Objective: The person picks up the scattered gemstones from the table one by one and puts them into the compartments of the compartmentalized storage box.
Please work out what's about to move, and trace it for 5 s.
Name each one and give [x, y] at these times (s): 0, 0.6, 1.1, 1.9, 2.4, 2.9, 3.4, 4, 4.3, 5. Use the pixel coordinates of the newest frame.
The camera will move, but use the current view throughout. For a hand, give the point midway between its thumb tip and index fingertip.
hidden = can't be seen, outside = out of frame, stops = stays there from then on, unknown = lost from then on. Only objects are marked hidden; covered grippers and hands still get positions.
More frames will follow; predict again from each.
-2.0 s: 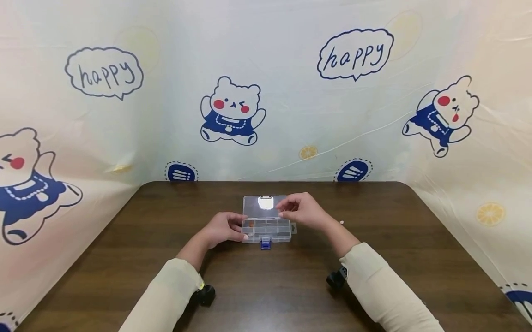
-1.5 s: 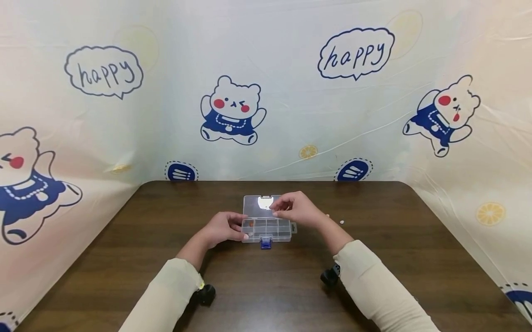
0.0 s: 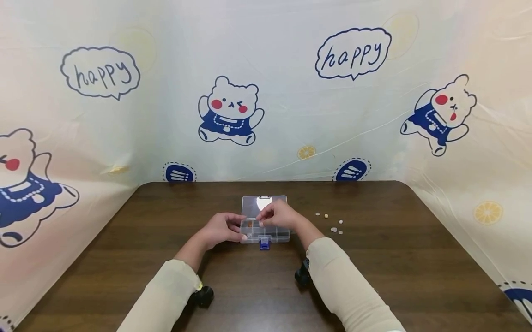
right hand: [251, 223] [253, 222] [263, 216] [290, 217] [307, 220] [324, 220] [332, 219] [334, 220] [332, 223] [332, 225]

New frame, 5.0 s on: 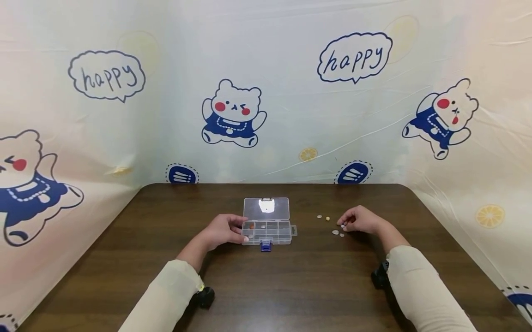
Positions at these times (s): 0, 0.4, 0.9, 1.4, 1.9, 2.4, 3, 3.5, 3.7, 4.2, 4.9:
pinkish white gemstone: [343, 225] [342, 225] [342, 223] [341, 220] [338, 219] [329, 218] [317, 218] [303, 221] [298, 221] [289, 222] [276, 224]
right hand: [334, 228] [334, 229] [334, 225] [332, 221] [329, 219] [321, 218] [307, 219] [294, 222] [289, 223] [280, 224] [266, 225]

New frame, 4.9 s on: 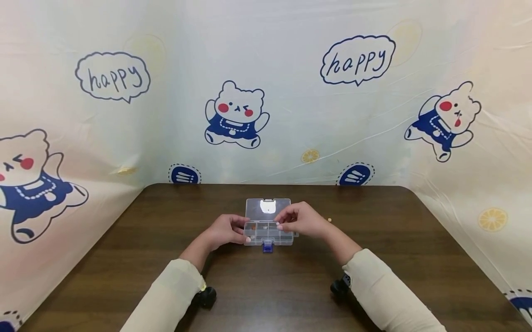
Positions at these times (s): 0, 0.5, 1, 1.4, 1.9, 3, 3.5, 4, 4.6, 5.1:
pinkish white gemstone: [278, 224] [272, 224] [268, 225] [266, 226] [265, 226] [266, 231] [266, 239] stops
right hand: [268, 226] [264, 226] [260, 228] [257, 229] [256, 228] [257, 233] [257, 233] [265, 226] [288, 225] [308, 223]

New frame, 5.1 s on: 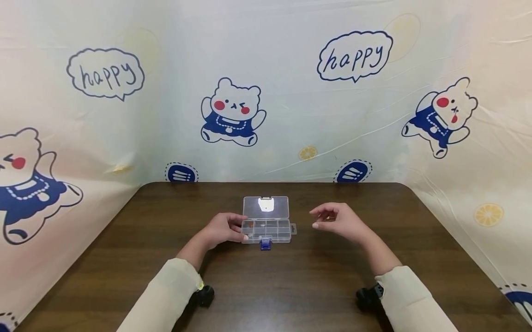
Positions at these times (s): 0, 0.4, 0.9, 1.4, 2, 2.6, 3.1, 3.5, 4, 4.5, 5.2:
small pale gemstone: [341, 234] [341, 234] [341, 234] [341, 234] [341, 234] [341, 234] [341, 233] [341, 233] [338, 225] [327, 216] [305, 215]
right hand: [306, 221] [317, 224] [325, 226] [330, 228] [332, 229] [333, 234] [332, 235] [332, 235] [330, 226] [319, 219] [298, 216]

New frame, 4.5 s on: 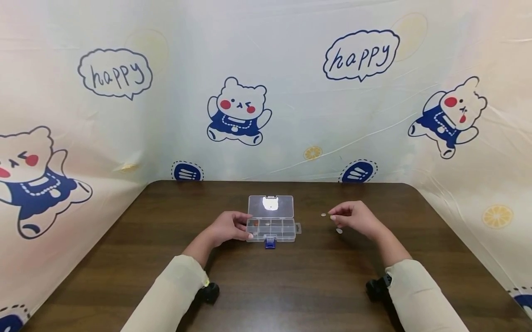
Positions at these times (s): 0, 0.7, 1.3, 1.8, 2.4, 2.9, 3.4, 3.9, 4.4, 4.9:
small pale gemstone: [332, 216] [310, 214] [297, 212] [289, 212] [284, 209] [278, 212] [276, 213] [275, 216] [274, 219] [275, 221]
right hand: [324, 218] [302, 215] [289, 214] [281, 214] [276, 211] [271, 213] [269, 215] [268, 219] stops

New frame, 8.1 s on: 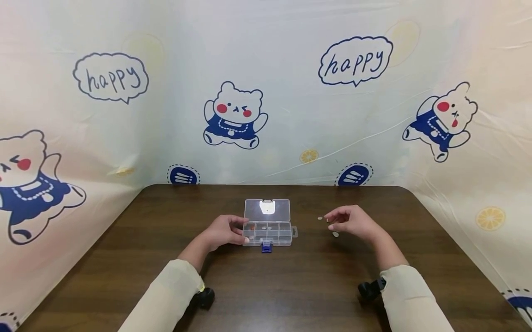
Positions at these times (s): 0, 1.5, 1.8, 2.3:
right hand: [321, 224] [326, 235] stops

